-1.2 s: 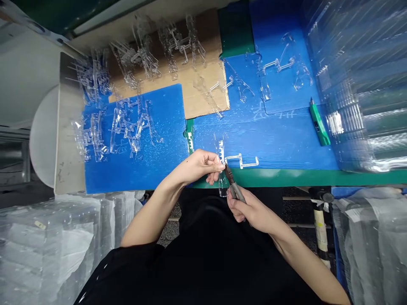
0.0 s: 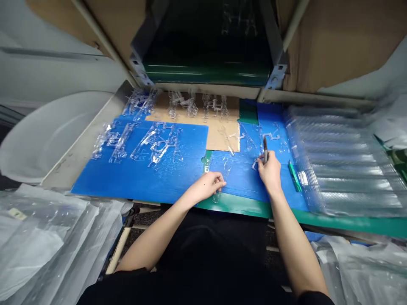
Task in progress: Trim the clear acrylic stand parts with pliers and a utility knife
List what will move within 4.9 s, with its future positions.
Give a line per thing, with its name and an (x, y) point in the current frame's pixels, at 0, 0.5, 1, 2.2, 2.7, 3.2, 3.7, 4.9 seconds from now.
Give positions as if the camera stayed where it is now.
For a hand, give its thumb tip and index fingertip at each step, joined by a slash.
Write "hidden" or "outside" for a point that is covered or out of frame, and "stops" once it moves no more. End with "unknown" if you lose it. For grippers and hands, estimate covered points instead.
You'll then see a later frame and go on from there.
metal cutting pliers: (265, 151) (78, 77) (234, 171) (247, 174) stops
green utility knife: (294, 176) (294, 176) (294, 176) (256, 191) (238, 201) (235, 205) (235, 206) (227, 214)
clear acrylic stand part: (222, 178) (157, 211) (183, 203) (217, 186) (211, 196) (212, 197) (213, 200) (215, 208)
left hand: (230, 185)/(222, 187) (159, 217)/(158, 222) (188, 203)/(191, 190) (220, 189)/(217, 187) (213, 198)/(218, 197) (214, 199)/(220, 197) (215, 202)/(221, 202) (211, 206)/(215, 218)
right hand: (256, 153)/(259, 152) (109, 110)/(125, 110) (233, 175)/(241, 170) (257, 187)/(256, 186) (238, 206)/(231, 193) (240, 211)/(232, 198) (241, 209)/(234, 199) (230, 220)/(222, 206)

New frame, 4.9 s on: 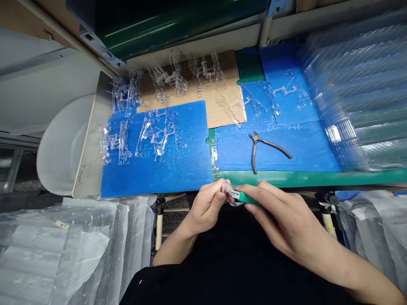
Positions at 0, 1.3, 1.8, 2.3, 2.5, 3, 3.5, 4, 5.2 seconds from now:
green utility knife: (245, 198) (267, 195) (279, 205) (271, 194) (281, 200) (252, 197) (251, 209) (249, 206) (288, 194)
clear acrylic stand part: (229, 194) (237, 202) (233, 197) (211, 180) (225, 187) (210, 195) (210, 197) (210, 196) (257, 204)
left hand: (224, 194)/(232, 204) (229, 202)/(234, 207) (220, 192)/(231, 200) (179, 177)/(165, 161) (230, 204)/(212, 179) (224, 205)/(224, 192) (227, 205)/(227, 195) (228, 203)/(228, 195) (282, 274)/(270, 261)
right hand: (249, 206)/(237, 192) (243, 201)/(245, 197) (247, 200)/(240, 195) (245, 187)/(245, 186) (245, 191)/(246, 191) (251, 196)/(242, 186) (254, 213)/(246, 202) (252, 211)/(246, 201) (256, 191)/(257, 186)

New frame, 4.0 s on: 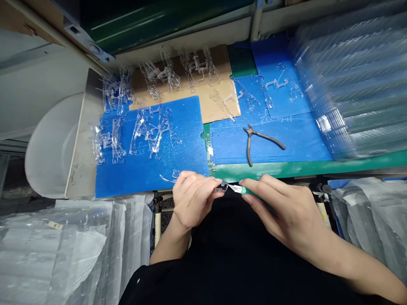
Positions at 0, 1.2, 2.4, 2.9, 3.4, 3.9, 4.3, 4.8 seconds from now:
green utility knife: (243, 190) (271, 174) hidden outside outside (253, 170) (242, 186) (240, 190)
clear acrylic stand part: (205, 184) (252, 192) hidden hidden hidden hidden hidden hidden
clear acrylic stand part: (210, 152) (210, 152) (210, 152) (210, 152) (212, 150) (217, 175) (217, 183) (217, 187)
left hand: (223, 190)/(223, 183) (277, 256)/(266, 245) unknown
right hand: (246, 196)/(241, 188) (250, 179)/(251, 174) outside unknown

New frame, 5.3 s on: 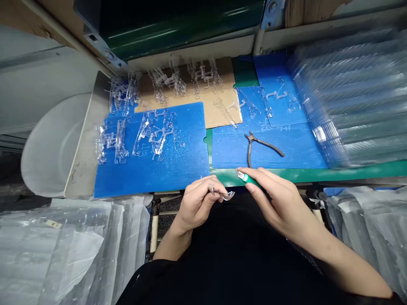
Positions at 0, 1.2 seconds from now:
green utility knife: (248, 180) (240, 206)
clear acrylic stand part: (221, 193) (227, 205)
left hand: (218, 195)/(226, 196) (225, 206)/(227, 212)
right hand: (248, 186)/(237, 175) (250, 214)/(231, 191)

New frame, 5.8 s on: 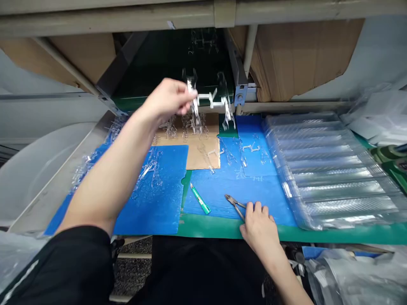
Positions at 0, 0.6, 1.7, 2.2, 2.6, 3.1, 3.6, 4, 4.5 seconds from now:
metal cutting pliers: (238, 206) (243, 236) (250, 238) (252, 237) (258, 235) (264, 257) (265, 240) (254, 238) (251, 236)
clear acrylic stand part: (193, 100) (232, 204) (243, 210) (245, 210) (243, 196) (242, 209) (242, 209) hidden hidden
clear acrylic stand part: (226, 105) (263, 202) (275, 213) (276, 214) (271, 207) (271, 217) (259, 197) (246, 204) (245, 203)
clear zigzag plastic runner: (211, 100) (246, 203) (256, 213) (258, 211) (257, 203) (264, 204) (273, 205) (261, 209) (260, 209)
left hand: (198, 98)/(194, 108) (232, 196)/(227, 206) (243, 203)/(237, 213) (246, 202)/(238, 212) (246, 194)/(234, 202) (272, 205)/(272, 214) (268, 201)/(254, 202) (254, 206)/(242, 208) (252, 207)/(240, 209)
right hand: (248, 223)/(246, 213) (237, 246)/(235, 244) (245, 250)/(242, 250) (246, 246)/(247, 253) (254, 241)/(252, 249) (260, 266)/(259, 276) (260, 251)/(257, 253) (249, 248)/(247, 251) (246, 247)/(244, 249)

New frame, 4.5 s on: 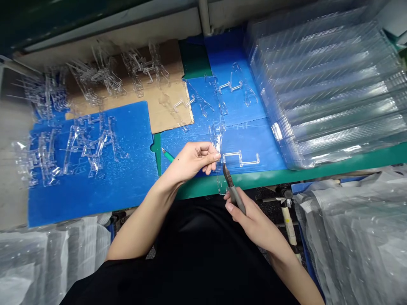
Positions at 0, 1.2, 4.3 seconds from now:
metal cutting pliers: (233, 189) (245, 186) (247, 127)
green utility knife: (169, 156) (169, 156) (170, 169)
clear acrylic stand part: (220, 156) (235, 161) hidden
clear zigzag plastic runner: (241, 158) (254, 162) hidden
left hand: (226, 158)/(215, 164) (248, 158)/(231, 163) unknown
right hand: (226, 201)/(226, 202) (238, 196)/(240, 201) (155, 189)/(167, 183)

